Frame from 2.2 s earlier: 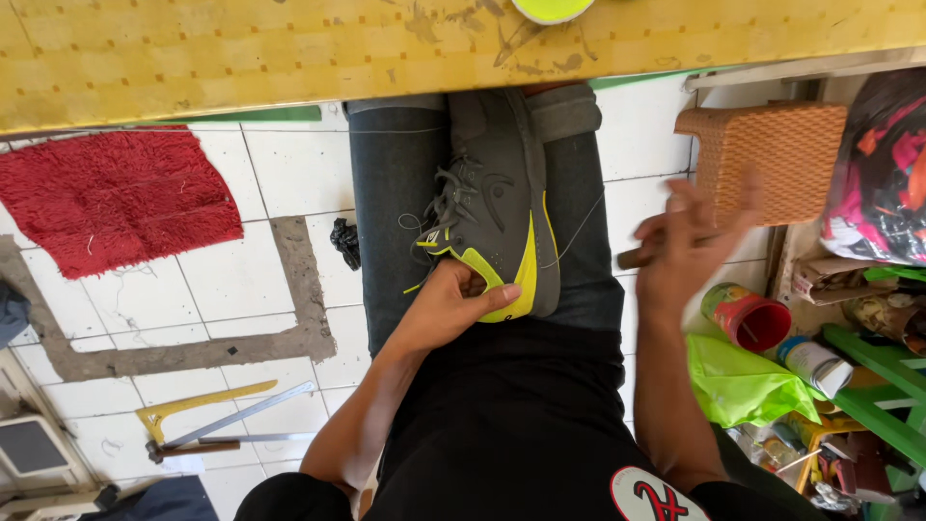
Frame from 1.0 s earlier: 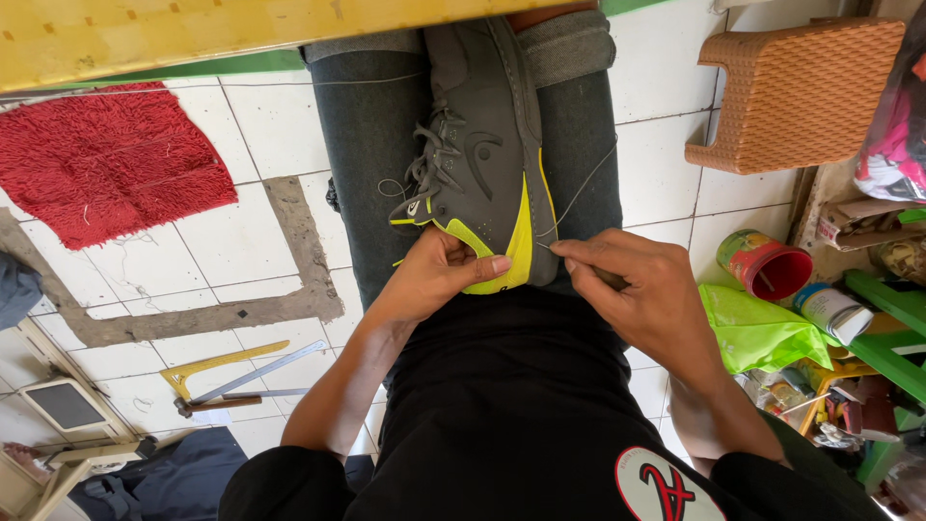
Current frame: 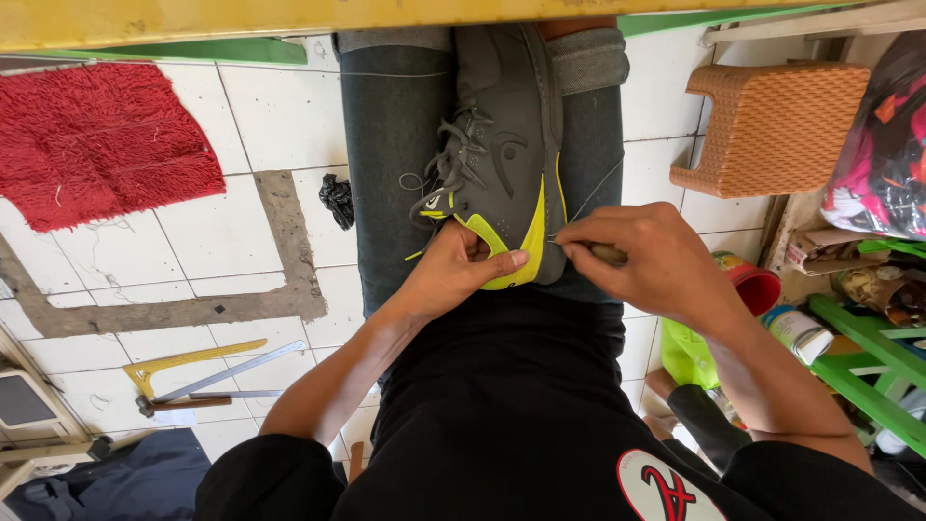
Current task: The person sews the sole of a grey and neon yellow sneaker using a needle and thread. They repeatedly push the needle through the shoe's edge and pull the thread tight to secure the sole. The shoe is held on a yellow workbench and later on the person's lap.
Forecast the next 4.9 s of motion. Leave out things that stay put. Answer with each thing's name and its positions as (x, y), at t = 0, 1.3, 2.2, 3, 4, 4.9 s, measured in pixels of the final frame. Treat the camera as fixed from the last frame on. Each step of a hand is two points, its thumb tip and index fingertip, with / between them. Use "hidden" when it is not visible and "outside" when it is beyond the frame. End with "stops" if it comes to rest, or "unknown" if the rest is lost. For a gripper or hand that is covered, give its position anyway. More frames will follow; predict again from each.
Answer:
grey and neon yellow sneaker: (505, 159) (515, 151) (520, 150) (522, 149) (522, 149) (529, 147)
wooden-handled sewing awl: (596, 250) (578, 217) hidden (618, 220) hidden hidden
thin grey sewing thread: (593, 191) (593, 191) (593, 191) (610, 185) hidden (593, 225)
left hand: (531, 259)/(537, 226) (515, 223)/(523, 223) (514, 228)/(530, 225) (515, 222)/(512, 240) (512, 220)/(525, 208) (493, 228)/(497, 259)
right hand: (568, 249)/(554, 244) (585, 219)/(592, 217) (592, 222)/(596, 237) (626, 217)/(620, 233) (601, 208)/(602, 222) (555, 255)/(601, 247)

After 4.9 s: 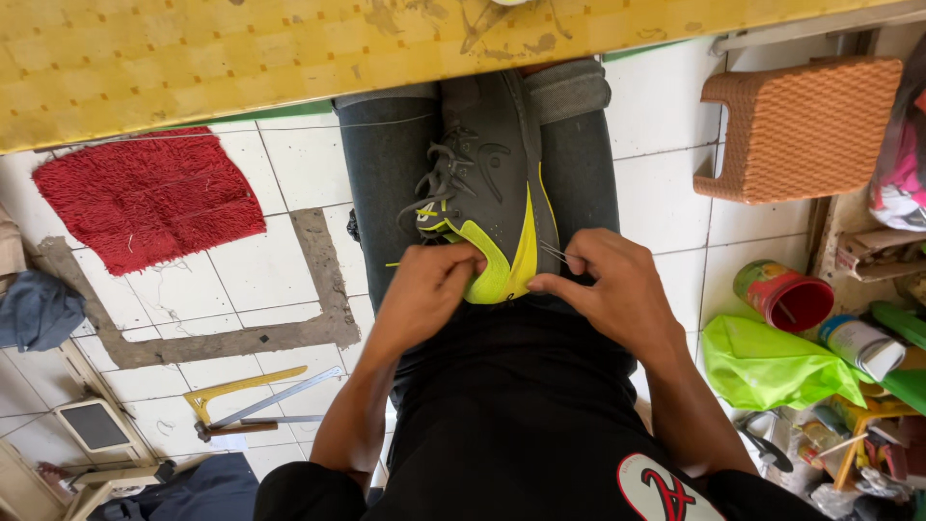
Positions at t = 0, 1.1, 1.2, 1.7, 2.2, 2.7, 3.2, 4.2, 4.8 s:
wooden-handled sewing awl: hidden hidden hidden hidden hidden (629, 267) (603, 290) (589, 283) (574, 266)
thin grey sewing thread: (554, 252) hidden hidden (548, 257) (550, 259) (591, 220) (581, 215) stops
left hand: (468, 259)/(474, 287) (485, 260)/(495, 264) (490, 262)/(505, 250) (489, 257)/(509, 231) (487, 259)/(506, 231) (448, 254)/(445, 284) (536, 282)/(531, 261) (523, 283)/(524, 266) (513, 280)/(513, 270)
right hand: (529, 281)/(573, 271) (531, 281)/(561, 273) (530, 281)/(557, 278) (529, 277)/(566, 283) (533, 279)/(561, 276) (665, 207)/(686, 196) (580, 278)/(563, 259) (565, 268)/(549, 260) (546, 262)/(545, 263)

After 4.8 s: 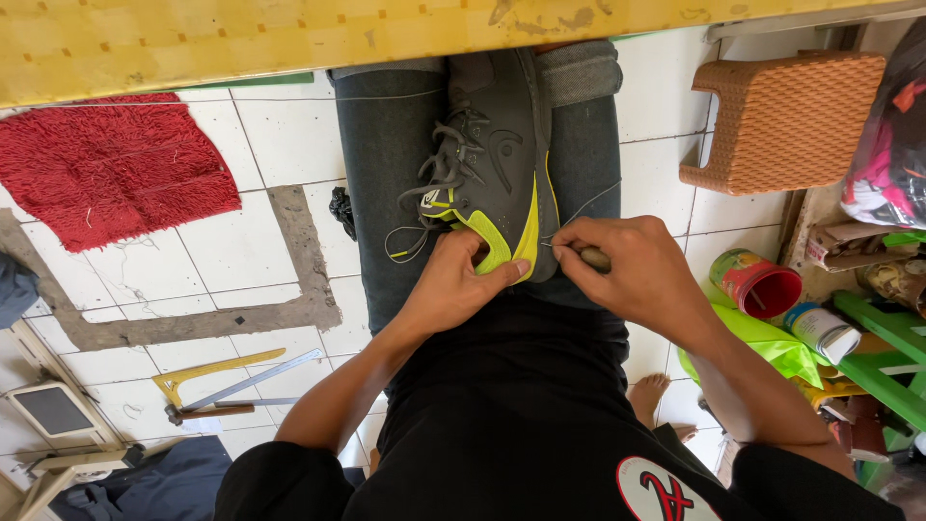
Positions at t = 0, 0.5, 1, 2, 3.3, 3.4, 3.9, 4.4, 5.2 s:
grey and neon yellow sneaker: (496, 168) (494, 163) (504, 170) (515, 166) stops
wooden-handled sewing awl: (587, 255) (575, 246) (572, 232) (636, 225) (679, 254) (683, 256) hidden hidden hidden
thin grey sewing thread: (590, 201) (590, 201) (605, 191) (596, 223) (593, 234) (599, 234) (575, 232) (589, 216) (610, 212)
left hand: (521, 267)/(520, 256) (518, 265)/(515, 256) (493, 278)/(490, 275) (529, 237)/(543, 227) (491, 214)/(482, 240) (492, 212)/(485, 236) (485, 205)/(480, 232) (481, 231)/(482, 239) (398, 238)/(389, 253)
right hand: (559, 250)/(557, 250) (549, 244)/(555, 244) (586, 238)/(584, 243) (616, 232)/(653, 237) (636, 235)/(629, 252) (637, 237)/(629, 252) (604, 232)/(596, 241) (690, 231)/(691, 185) (540, 262)/(549, 259)

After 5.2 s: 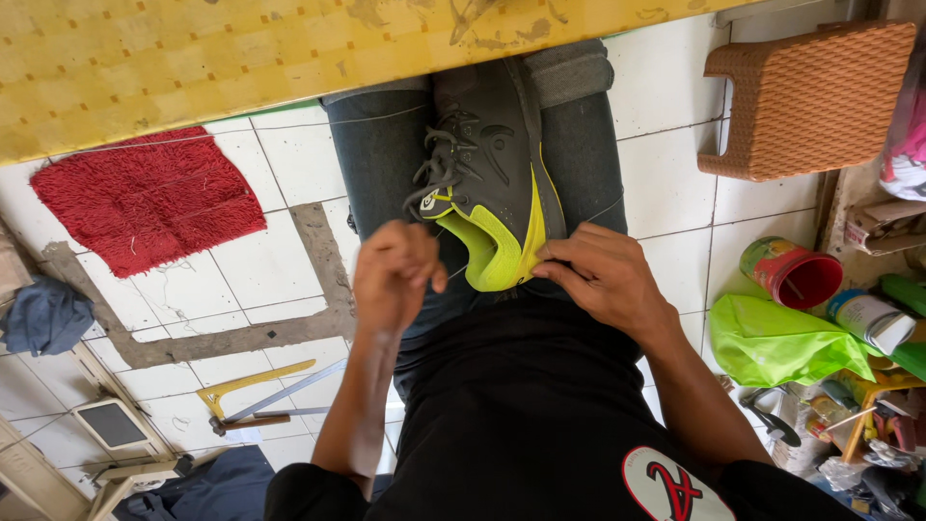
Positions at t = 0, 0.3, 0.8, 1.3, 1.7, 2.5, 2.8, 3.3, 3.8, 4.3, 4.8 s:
wooden-handled sewing awl: hidden hidden hidden hidden hidden (597, 280) (597, 281) (587, 265) (577, 256) (582, 240) (566, 234)
thin grey sewing thread: (596, 214) (609, 212) (601, 211) (553, 232) (586, 206) (581, 201) (581, 201) (581, 201) (581, 201) (581, 201) (578, 182)
left hand: (388, 254)/(383, 268) (502, 247)/(500, 248) (491, 251)/(508, 220) (484, 253)/(494, 262) (412, 244)/(403, 232) (534, 270)/(522, 267) (535, 270)/(515, 272) (539, 266)/(506, 279) (523, 259)/(523, 243) (529, 263)/(526, 245) (492, 279)/(495, 277)
right hand: (529, 269)/(537, 265) (539, 265)/(560, 223) (533, 267)/(555, 254) (553, 268)/(565, 230) (624, 214)/(637, 204) (573, 265)/(553, 254) (574, 266)/(553, 253) (571, 257)/(551, 250) (549, 252)/(546, 252) (551, 242)/(562, 240) (573, 236)/(572, 241)

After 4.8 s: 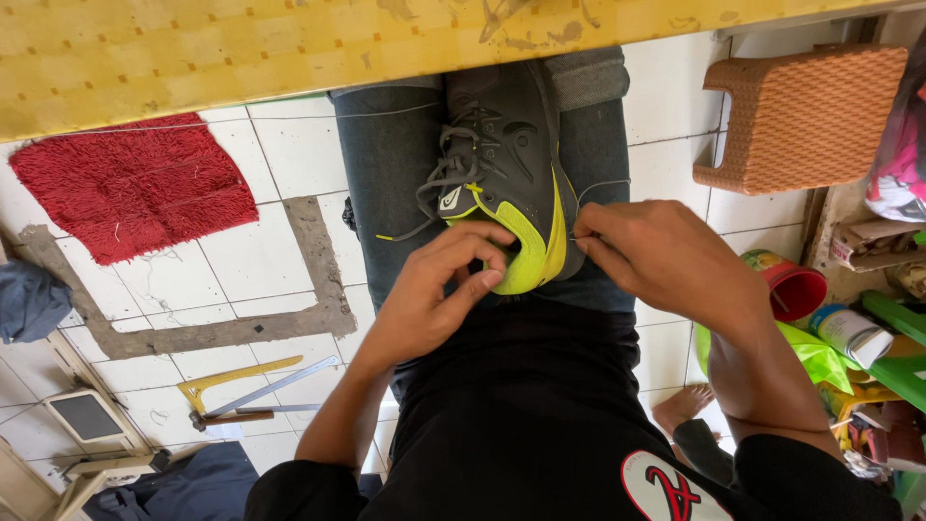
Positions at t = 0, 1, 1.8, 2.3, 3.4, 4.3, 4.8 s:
wooden-handled sewing awl: (579, 237) (670, 240) (684, 268) hidden hidden hidden hidden
thin grey sewing thread: (599, 185) (597, 235) (596, 244) (604, 202) stops
left hand: (504, 280)/(507, 278) (520, 247)/(530, 244) (489, 229)/(482, 246) (490, 224)/(485, 242) (420, 250)/(429, 270) (496, 252)/(516, 236) (504, 252)/(527, 229)
right hand: (586, 239)/(584, 245) (616, 249)/(662, 249) (624, 269)/(623, 218) (585, 216)/(573, 213) (549, 268)/(605, 275) (550, 272)/(570, 256) (553, 265)/(574, 252)

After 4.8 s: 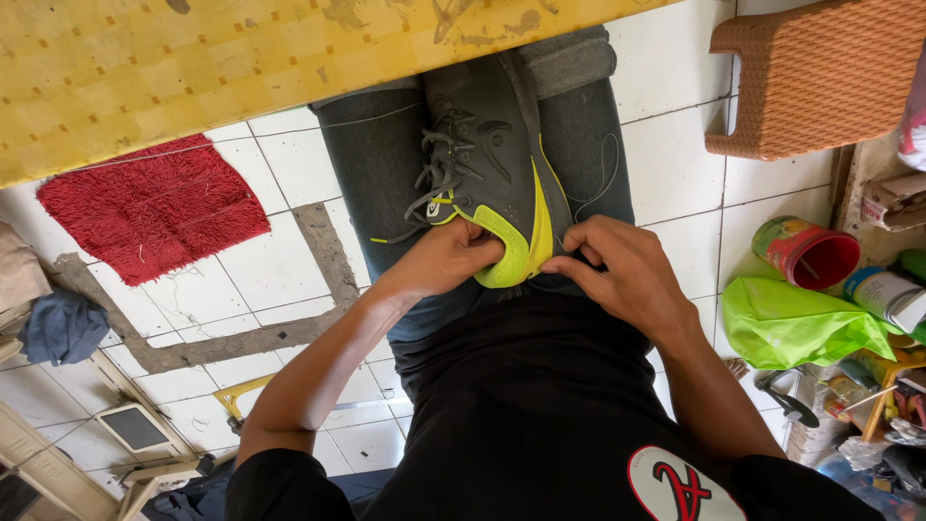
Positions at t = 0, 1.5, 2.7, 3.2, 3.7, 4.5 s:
wooden-handled sewing awl: hidden (632, 262) (620, 245) (596, 228) (638, 202) hidden
thin grey sewing thread: (596, 194) (595, 178) (595, 178) (595, 178) (603, 138) (608, 144)
left hand: (499, 249)/(521, 224) (550, 250)/(556, 219) (547, 250)/(554, 226) (546, 243)/(494, 251) (506, 229)/(511, 221) (526, 217)/(497, 243)
right hand: (547, 260)/(566, 245) (600, 241)/(582, 228) (611, 238)/(575, 222) (584, 224)/(575, 228) (603, 202)/(599, 203) (655, 211)/(607, 193)

